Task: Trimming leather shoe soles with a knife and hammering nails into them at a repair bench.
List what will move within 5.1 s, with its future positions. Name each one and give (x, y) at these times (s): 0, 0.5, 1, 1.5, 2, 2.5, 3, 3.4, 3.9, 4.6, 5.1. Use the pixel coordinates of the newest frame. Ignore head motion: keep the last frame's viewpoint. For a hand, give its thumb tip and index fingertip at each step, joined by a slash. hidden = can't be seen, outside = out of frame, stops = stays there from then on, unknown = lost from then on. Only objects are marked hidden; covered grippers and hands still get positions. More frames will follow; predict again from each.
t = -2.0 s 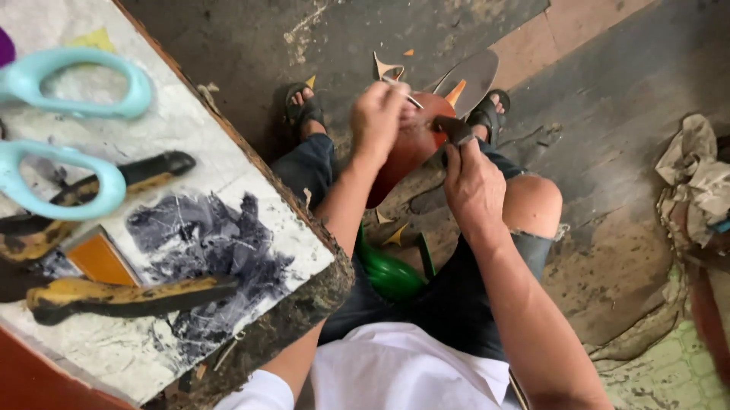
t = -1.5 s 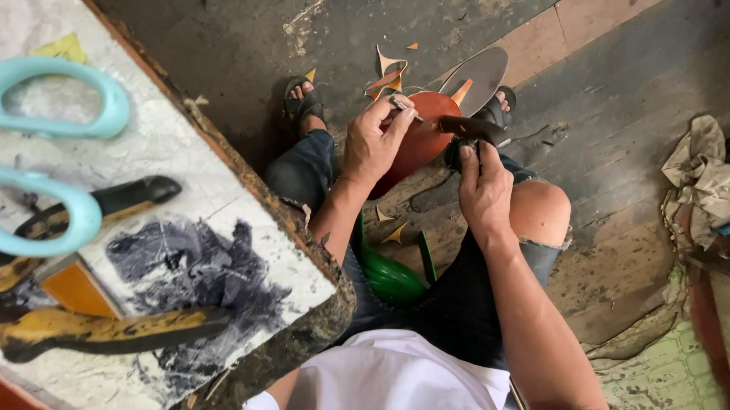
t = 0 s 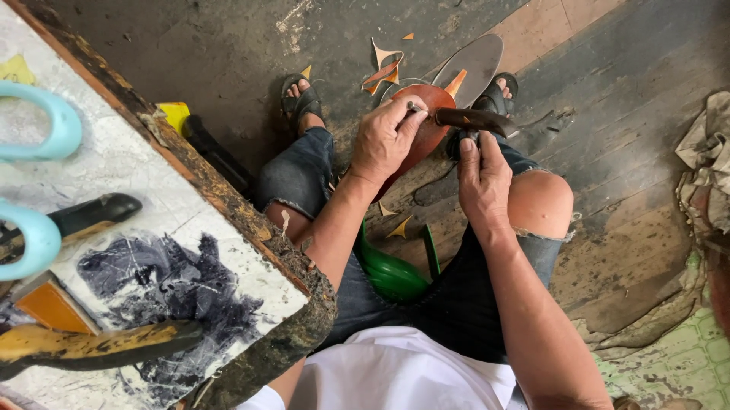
metal cobbler's hammer: (474, 122) (512, 147) (477, 122) (459, 128) (463, 126) (460, 130) (517, 134) (607, 253) outside outside outside
small metal hole punch: (414, 108) (428, 125) (433, 121) (411, 100) (399, 102) (389, 103) (378, 114) (401, 261) outside outside outside
brown leather sole: (413, 137) (397, 137) (399, 136) (410, 142) (409, 139) (404, 144) (407, 153) (453, 273) outside outside outside
left hand: (423, 112)/(425, 107) (431, 123)/(432, 117) (445, 120)/(441, 113) (424, 107)/(419, 107) (411, 117)/(393, 98) (416, 111)/(403, 94) (413, 122)/(404, 113) (471, 295)/(458, 259) outside outside outside
right hand: (464, 142)/(468, 138) (496, 156)/(489, 148) (465, 143)/(472, 137) (452, 143)/(457, 140) (457, 146)/(464, 125) (438, 142)/(447, 145) (495, 150)/(496, 173) (503, 270)/(547, 257) outside outside outside

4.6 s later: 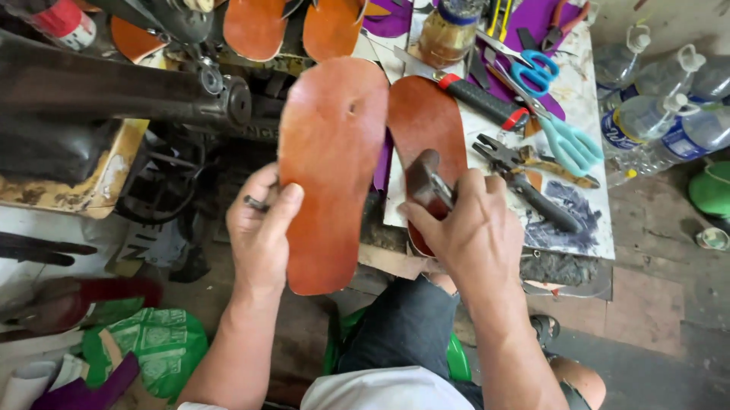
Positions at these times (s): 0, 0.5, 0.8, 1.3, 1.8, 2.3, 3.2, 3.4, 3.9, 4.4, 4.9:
metal cobbler's hammer: (431, 182) (467, 204) (643, 336) outside (614, 333) (596, 307) (603, 307) stops
small metal hole punch: (257, 205) (292, 142) (398, 100) (653, 338) (564, 293) (519, 270) (522, 272) (524, 268) (528, 259) (573, 266) (574, 268)
brown leather sole: (331, 173) (362, 124) (443, 133) (457, 133) hidden hidden hidden hidden hidden hidden hidden
brown leather sole: (430, 148) (441, 196) (534, 272) (719, 338) (536, 315) (525, 292) (532, 291) (529, 291) (529, 290) (538, 292) (538, 293)
left hand: (293, 190)/(294, 168) (331, 128)/(337, 103) (416, 102)/(409, 83) (669, 339)/(687, 318) (536, 307)/(540, 290) (527, 285)/(534, 268) (526, 279)/(536, 266) (523, 280)/(533, 267) (524, 261)/(531, 259) (582, 269)/(577, 266) (580, 271)/(576, 268)
right hand: (403, 210)/(463, 198) (454, 231)/(493, 223) (565, 345)/(591, 336) (679, 390)/(692, 392) (586, 326)/(588, 333) (571, 302)/(577, 311) (575, 299)/(584, 309) stops

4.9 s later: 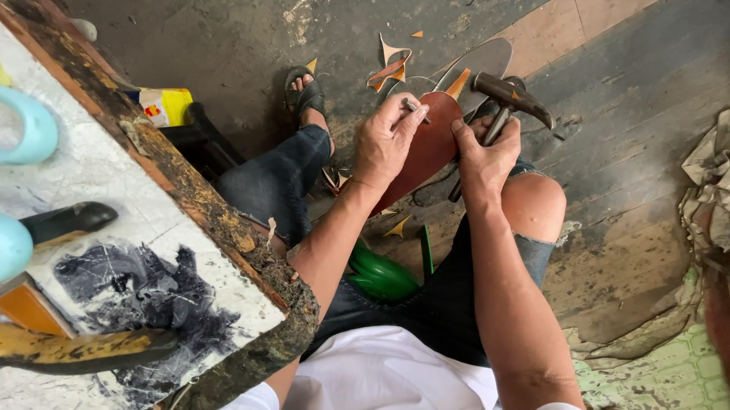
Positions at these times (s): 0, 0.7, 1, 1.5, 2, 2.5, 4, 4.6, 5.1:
metal cobbler's hammer: (509, 106) (509, 106) (516, 109) (462, 167) (444, 158) (458, 142) (442, 130) (455, 133) (460, 132)
small metal hole punch: (416, 110) (414, 117) (414, 126) (418, 118) (422, 109) (426, 101) hidden (395, 82) (391, 88)
brown leather sole: (420, 148) (420, 146) (421, 147) (402, 154) (400, 154) (412, 156) (410, 158) stops
left hand: (425, 109)/(420, 105) (424, 119)/(425, 113) (425, 126)/(426, 120) (431, 129)/(428, 119) (431, 128)/(433, 124) (433, 111)/(428, 109) (422, 148)/(427, 144) (400, 77)/(401, 87) (399, 88)/(403, 87)
right hand: (461, 120)/(484, 126) (462, 120)/(484, 126) (484, 119)/(491, 129) (450, 176)/(465, 157) (444, 179)/(450, 152) (452, 158)/(465, 172) (442, 152)/(452, 139) (452, 154)/(459, 140) (454, 148)/(461, 135)

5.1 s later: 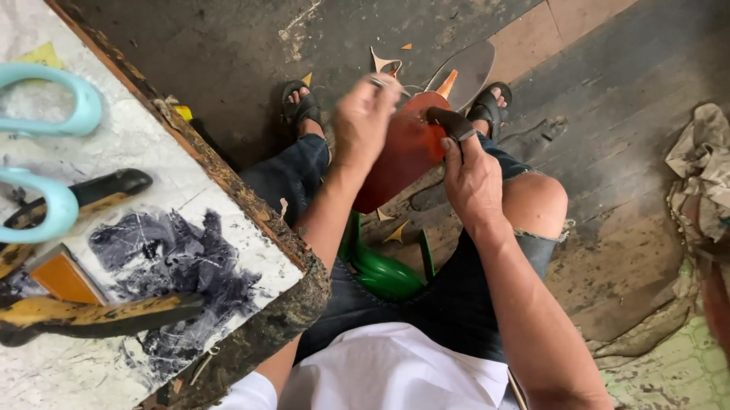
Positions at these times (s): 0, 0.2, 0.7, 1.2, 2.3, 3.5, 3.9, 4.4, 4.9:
metal cobbler's hammer: (452, 124) (455, 121) (455, 122) (459, 123) (444, 148) (450, 124) (452, 124) (473, 122) (468, 116)
small metal hole punch: (386, 85) (407, 99) (411, 106) (415, 116) hidden (405, 104) (407, 103) (425, 113) (430, 111)
left hand: (393, 85)/(396, 84) (417, 103)/(417, 100) (422, 107)/(423, 104) (423, 116)/(424, 113) (421, 119)/(422, 128) (414, 108)/(414, 102) (417, 107)/(418, 103) (432, 116)/(431, 111) (436, 117)/(433, 108)
right hand: (447, 139)/(453, 127) (455, 137)/(462, 114) (448, 139)/(454, 120) (452, 140)/(456, 126) (436, 156)/(429, 128) (447, 140)/(450, 132) (448, 140)/(452, 130) (456, 144)/(469, 162) (458, 137)/(469, 146)

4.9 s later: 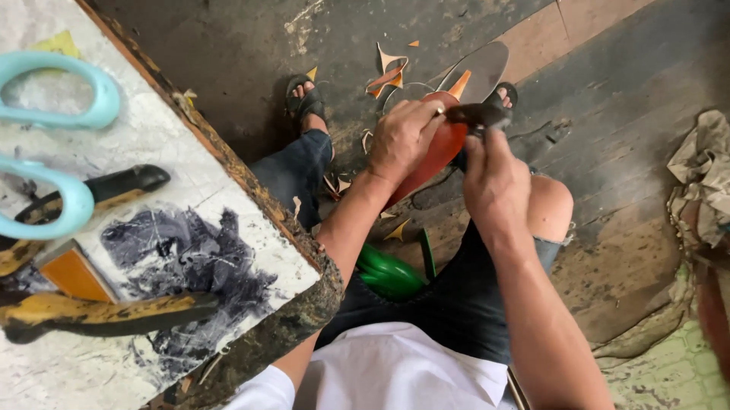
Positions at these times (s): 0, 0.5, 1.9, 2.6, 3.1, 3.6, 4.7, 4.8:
metal cobbler's hammer: (479, 117) (464, 122) outside outside outside stops
small metal hole punch: (439, 112) (375, 86) (417, 345) outside outside outside outside outside
brown leather sole: (416, 148) (411, 149) (481, 327) outside outside outside (44, 229) (37, 241)
left hand: (445, 117)/(443, 108) (381, 90)/(383, 103) (467, 388)/(464, 351) outside outside outside outside outside
right hand: (468, 138)/(478, 147) (460, 139)/(465, 138) (577, 309)/(616, 279) outside outside outside unknown

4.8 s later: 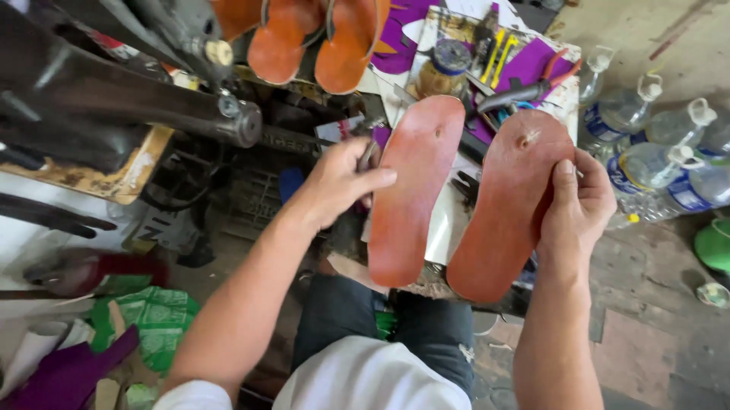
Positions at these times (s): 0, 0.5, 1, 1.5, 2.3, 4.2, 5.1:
small metal hole punch: (367, 156) (349, 173) (331, 168) (357, 184) hidden hidden hidden
brown leather sole: (411, 188) (412, 192) (389, 218) (413, 218) (424, 218) (385, 203) (387, 206)
brown leather sole: (510, 205) (466, 190) stops
left hand: (394, 174)/(377, 173) (382, 189)/(377, 173) (375, 168)/(360, 180) (386, 204)/(390, 177) (375, 85)/(354, 105) (368, 166)/(376, 178) (369, 168)/(378, 175)
right hand: (566, 162)/(563, 153) (447, 186)/(441, 182) (421, 208)/(418, 205) (445, 207)/(440, 202) (449, 199)/(451, 179) unknown

